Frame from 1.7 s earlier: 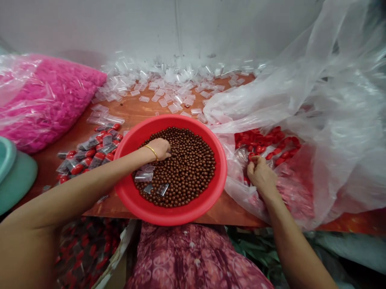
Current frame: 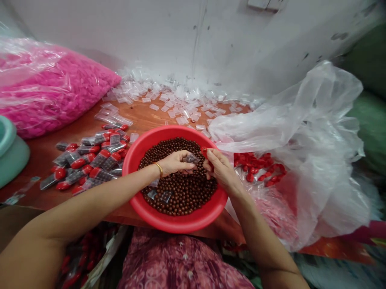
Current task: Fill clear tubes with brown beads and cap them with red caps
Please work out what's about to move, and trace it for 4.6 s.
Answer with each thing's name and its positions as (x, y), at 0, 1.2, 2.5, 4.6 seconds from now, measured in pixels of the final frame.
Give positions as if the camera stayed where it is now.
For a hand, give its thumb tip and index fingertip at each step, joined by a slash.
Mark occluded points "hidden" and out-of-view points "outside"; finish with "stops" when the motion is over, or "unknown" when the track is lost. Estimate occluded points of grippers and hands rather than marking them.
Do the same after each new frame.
clear plastic tube: (192, 160) (189, 164) (117, 143) hidden
red cap: (205, 153) (192, 159) (118, 135) hidden
left hand: (199, 168)/(195, 162) (198, 171)/(198, 166) (136, 145)/(131, 143) (112, 152)/(112, 144)
right hand: (206, 150)/(202, 155) (193, 161)/(187, 156) (250, 161)/(246, 158) (252, 177)/(247, 174)

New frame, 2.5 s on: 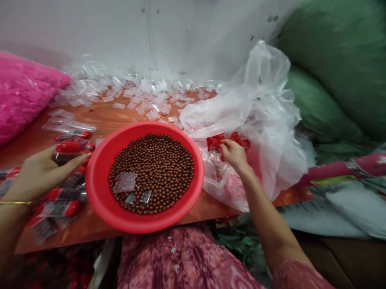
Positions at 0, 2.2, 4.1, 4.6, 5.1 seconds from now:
clear plastic tube: (127, 177) (127, 177) (169, 159) (161, 155) (158, 151)
red cap: hidden hidden hidden (189, 148) (179, 149)
left hand: (96, 153)/(92, 151) (68, 167)/(68, 157) (170, 161)/(171, 161) (171, 164)/(169, 157) (164, 161)/(165, 151)
right hand: (220, 144)/(218, 142) (227, 158)/(222, 156) unknown

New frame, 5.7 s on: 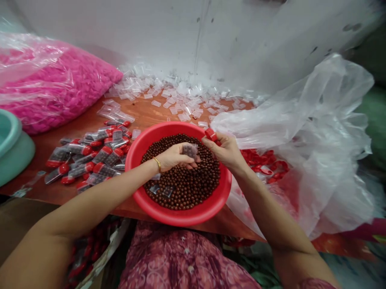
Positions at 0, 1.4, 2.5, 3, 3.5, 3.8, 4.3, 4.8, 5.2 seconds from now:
clear plastic tube: (190, 150) (190, 159) (193, 172) (185, 155) hidden hidden hidden hidden hidden
red cap: (211, 135) (196, 154) (199, 171) (190, 149) hidden hidden hidden hidden hidden
clear plastic tube: (156, 177) (156, 177) (156, 177) (156, 177) (156, 177) (154, 174) (161, 159) (171, 159) (180, 159)
red cap: hidden hidden hidden hidden hidden hidden hidden (257, 173) (263, 167)
left hand: (196, 162)/(195, 153) (198, 167)/(192, 166) (196, 179)/(192, 175) (194, 156)/(189, 154) (105, 148)/(102, 142) (150, 177)/(154, 170) (160, 153)/(166, 152) (167, 157)/(163, 160) (188, 166)/(194, 165)
right hand: (200, 141)/(202, 147) (198, 159)/(190, 149) (206, 140)/(185, 135) (237, 135)/(210, 130) (261, 174)/(255, 171) (255, 180)/(245, 178) (249, 175)/(252, 173) (254, 176)/(252, 174) (264, 169)/(255, 168)

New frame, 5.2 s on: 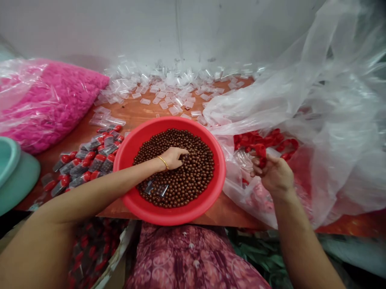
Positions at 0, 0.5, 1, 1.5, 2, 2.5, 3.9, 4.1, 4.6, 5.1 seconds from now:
clear plastic tube: (168, 156) (179, 154) (179, 151) (181, 159) (180, 155) (179, 154) hidden hidden hidden hidden
red cap: (261, 151) (214, 144) (190, 144) (186, 149) (181, 147) (178, 150) hidden hidden hidden hidden
red cap: hidden hidden hidden hidden hidden hidden hidden hidden (254, 143) (243, 142)
left hand: (182, 162)/(188, 160) (184, 162)/(183, 153) (182, 161)/(180, 158) (176, 170)/(179, 165) (184, 165)/(183, 158) (178, 163)/(178, 158) unknown
right hand: (262, 153)/(253, 154) (212, 149)/(209, 145) (184, 149)/(184, 146) (179, 159)/(180, 153) (183, 149)/(178, 147) (181, 160)/(171, 140) (239, 133)/(238, 130) (245, 149)/(248, 148) (249, 150)/(250, 147) (237, 153)/(237, 149)

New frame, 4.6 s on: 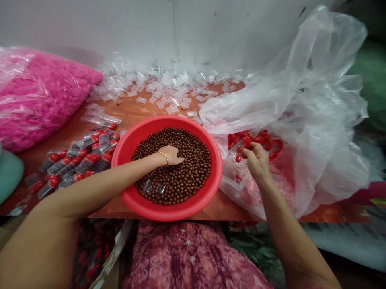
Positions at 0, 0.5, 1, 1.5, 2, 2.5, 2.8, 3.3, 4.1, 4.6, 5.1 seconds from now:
clear plastic tube: (147, 185) (147, 185) (147, 185) (154, 180) (162, 171) (172, 164) (178, 160) (179, 147) (165, 139) (169, 141) (171, 145)
red cap: (247, 142) (239, 140) (210, 154) (207, 154) (207, 154) (207, 154) (207, 153) (205, 150) (189, 155) (189, 129) (183, 133)
clear plastic tube: (160, 189) (160, 189) (160, 189) (164, 177) (171, 179) (165, 177) stops
left hand: (183, 160)/(175, 158) (163, 164)/(167, 163) (154, 177)/(157, 181) (159, 169)/(162, 171) (163, 177)/(165, 176) (158, 153)/(156, 159) (174, 164)/(177, 162) (188, 159)/(186, 149) (171, 148)/(173, 138) (173, 151)/(177, 144) (177, 155)/(180, 149)
right hand: (243, 148)/(243, 146) (233, 150)/(234, 146) (207, 161)/(205, 156) (207, 161)/(205, 156) (206, 161)/(205, 156) (207, 161)/(205, 156) (206, 161)/(205, 156) (205, 157)/(202, 154) (186, 160)/(187, 156) (179, 136)/(184, 140) (175, 140)/(176, 140)

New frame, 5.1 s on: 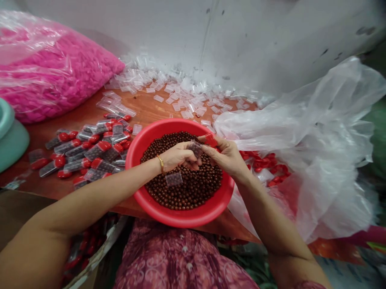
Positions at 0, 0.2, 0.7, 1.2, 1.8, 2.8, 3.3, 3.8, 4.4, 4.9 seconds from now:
clear plastic tube: (195, 149) (196, 148) (194, 150) (195, 154) (199, 162) hidden hidden hidden hidden hidden
red cap: (210, 140) (210, 144) (213, 142) (201, 148) (205, 160) hidden hidden hidden hidden hidden
clear plastic tube: (174, 179) (174, 179) (174, 179) (174, 179) (174, 179) (174, 179) (175, 179) (174, 187) (186, 171) (198, 156)
red cap: hidden hidden hidden hidden hidden hidden hidden (264, 172) (269, 172) (245, 164)
left hand: (197, 160)/(200, 155) (200, 162)/(200, 155) (209, 163)/(202, 155) (207, 163)/(200, 160) (202, 174)/(197, 170) unknown
right hand: (203, 146)/(200, 145) (214, 140)/(207, 151) (215, 141)/(205, 142) (207, 155)/(197, 140) (219, 144)/(198, 149) (251, 159)/(251, 165) unknown

